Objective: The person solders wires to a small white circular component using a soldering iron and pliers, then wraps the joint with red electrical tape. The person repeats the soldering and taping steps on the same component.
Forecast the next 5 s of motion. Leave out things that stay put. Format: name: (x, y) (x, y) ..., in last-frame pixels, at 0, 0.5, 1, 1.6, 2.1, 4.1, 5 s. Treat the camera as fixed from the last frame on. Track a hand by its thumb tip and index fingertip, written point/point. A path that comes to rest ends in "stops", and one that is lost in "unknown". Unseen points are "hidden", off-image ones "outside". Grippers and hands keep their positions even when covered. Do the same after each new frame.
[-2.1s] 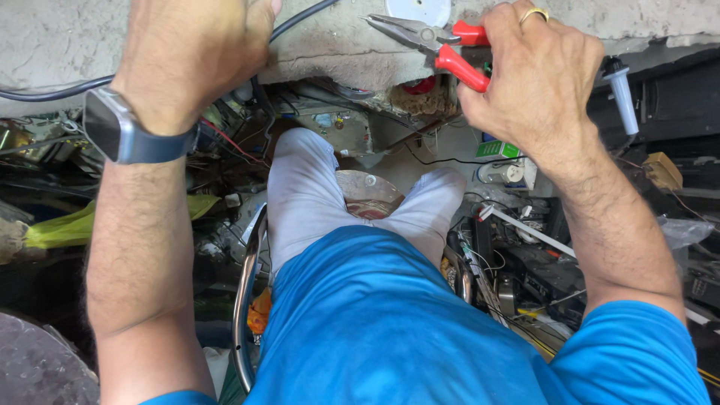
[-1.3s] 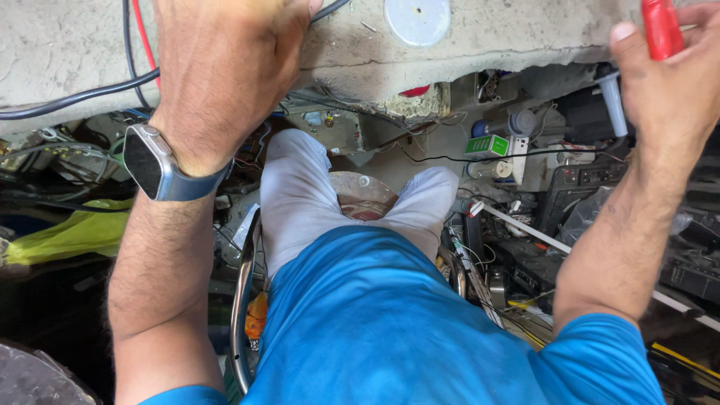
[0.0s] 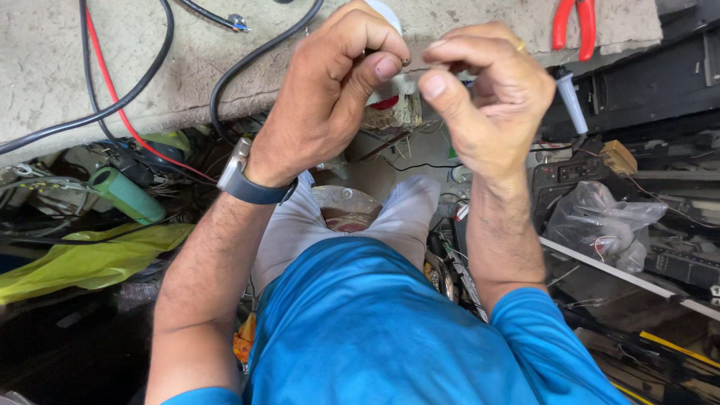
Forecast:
black cable with stripped end: (253, 54) (235, 57) (213, 64) (211, 62) (206, 49) (121, 10) outside
left hand: (397, 57)/(392, 65) (401, 67)/(393, 65) (380, 69)/(374, 65) (363, 61)/(357, 55) (353, 31)/(345, 35) outside outside
right hand: (424, 76)/(441, 52) (415, 75)/(432, 54) (393, 78)/(410, 54) (399, 56)/(399, 64) (390, 43)/(379, 56) outside outside

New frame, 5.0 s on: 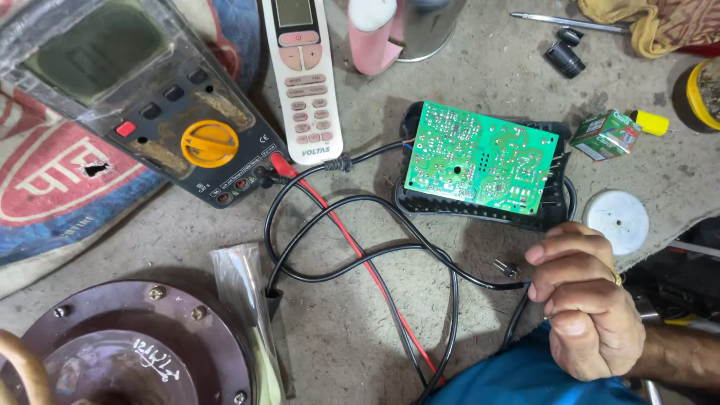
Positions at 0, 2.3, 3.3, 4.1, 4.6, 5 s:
black cable with stripped end: (516, 315) (652, 401) (668, 343) (679, 294) (687, 290) (669, 288)
left hand: (273, 232)/(239, 214) outside outside outside outside outside
right hand: (564, 309)/(553, 301) outside outside outside outside outside

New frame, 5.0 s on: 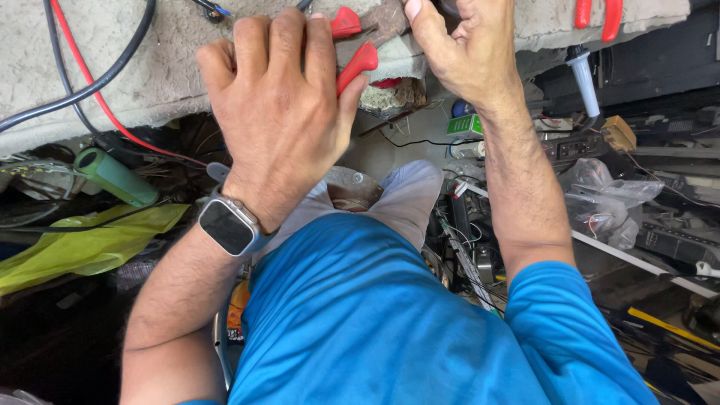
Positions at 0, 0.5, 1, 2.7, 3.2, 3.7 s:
large rusty red-handled pliers: (360, 36) (349, 26) (346, 24) (340, 23) (345, 26) (342, 30)
left hand: (354, 89)/(309, 32) (320, 86)/outside (306, 93)/(277, 15) (289, 76)/(292, 56) (290, 78)/(296, 53) (307, 74)/(291, 15)

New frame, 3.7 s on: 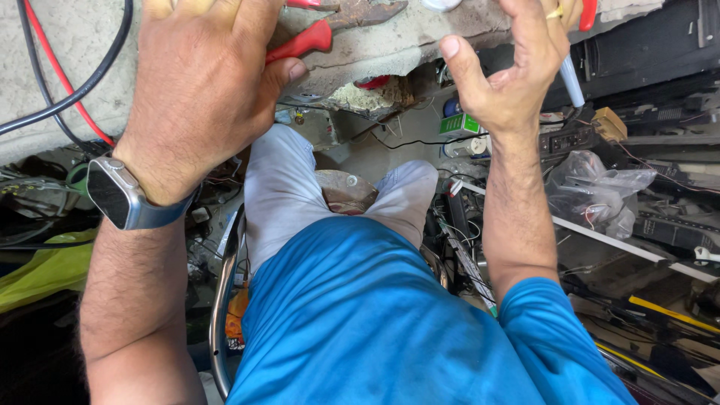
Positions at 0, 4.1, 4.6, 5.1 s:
large rusty red-handled pliers: (324, 20) hidden (423, 207) (366, 245)
red electrical tape roll: hidden (422, 120) (495, 151) (399, 214)
right hand: (444, 40)/outside (436, 128)/(425, 116) (486, 191)/(487, 167) (402, 234)/(405, 217)

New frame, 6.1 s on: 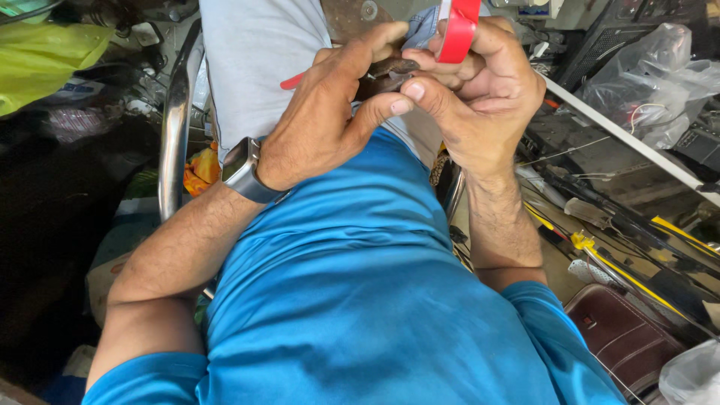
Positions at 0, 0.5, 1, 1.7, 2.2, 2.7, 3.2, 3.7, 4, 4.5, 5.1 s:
large rusty red-handled pliers: (374, 79) (356, 89) (355, 94) (353, 47) (361, 64) (371, 83) (305, 84) (303, 76) (301, 77) (296, 80) (283, 69)
red electrical tape roll: (459, 28) (427, 46) (420, 54) (417, 80) (397, 78) (405, 69) (422, 100) (425, 88) (423, 71) (408, 70) (405, 101)
left hand: (404, 104)/(395, 34) (398, 114)/(379, 31) (397, 117)/(386, 66) (395, 65)/(379, 25) (393, 82)/(399, 44) (399, 108)/(392, 70) (397, 137)/(399, 107) (398, 132)/(402, 100) (398, 134)/(402, 99) (390, 129)/(380, 100) (393, 99)/(373, 57)
right hand: (416, 81)/(451, 30) (429, 87)/(432, 62) (420, 93)/(418, 71) (414, 114)/(424, 93) (398, 132)/(407, 89) (406, 94)/(418, 83) (425, 25)/(430, 39) (434, 107)/(455, 81) (414, 93)/(447, 64) (402, 80)/(432, 67) (413, 87)/(393, 70)

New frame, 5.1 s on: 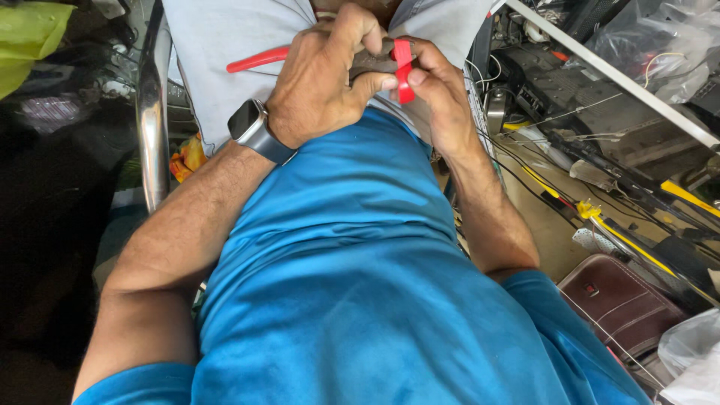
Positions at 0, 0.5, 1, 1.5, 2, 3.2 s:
large rusty red-handled pliers: (268, 57) (256, 58) (265, 62) (271, 63) (271, 69) (258, 74)
red electrical tape roll: (405, 84) (397, 85) (392, 61) (412, 42) hidden hidden
left hand: (392, 83)/(368, 38) (379, 68)/(380, 6) (382, 92)/outside (381, 94)/(389, 8) (383, 112)/(387, 39) (377, 91)/(391, 39)
right hand: (414, 69)/(391, 48) (388, 113)/(419, 57) (387, 91)/(423, 39) (383, 79)/(401, 59) (387, 56)/(389, 64) (383, 67)/(388, 64)

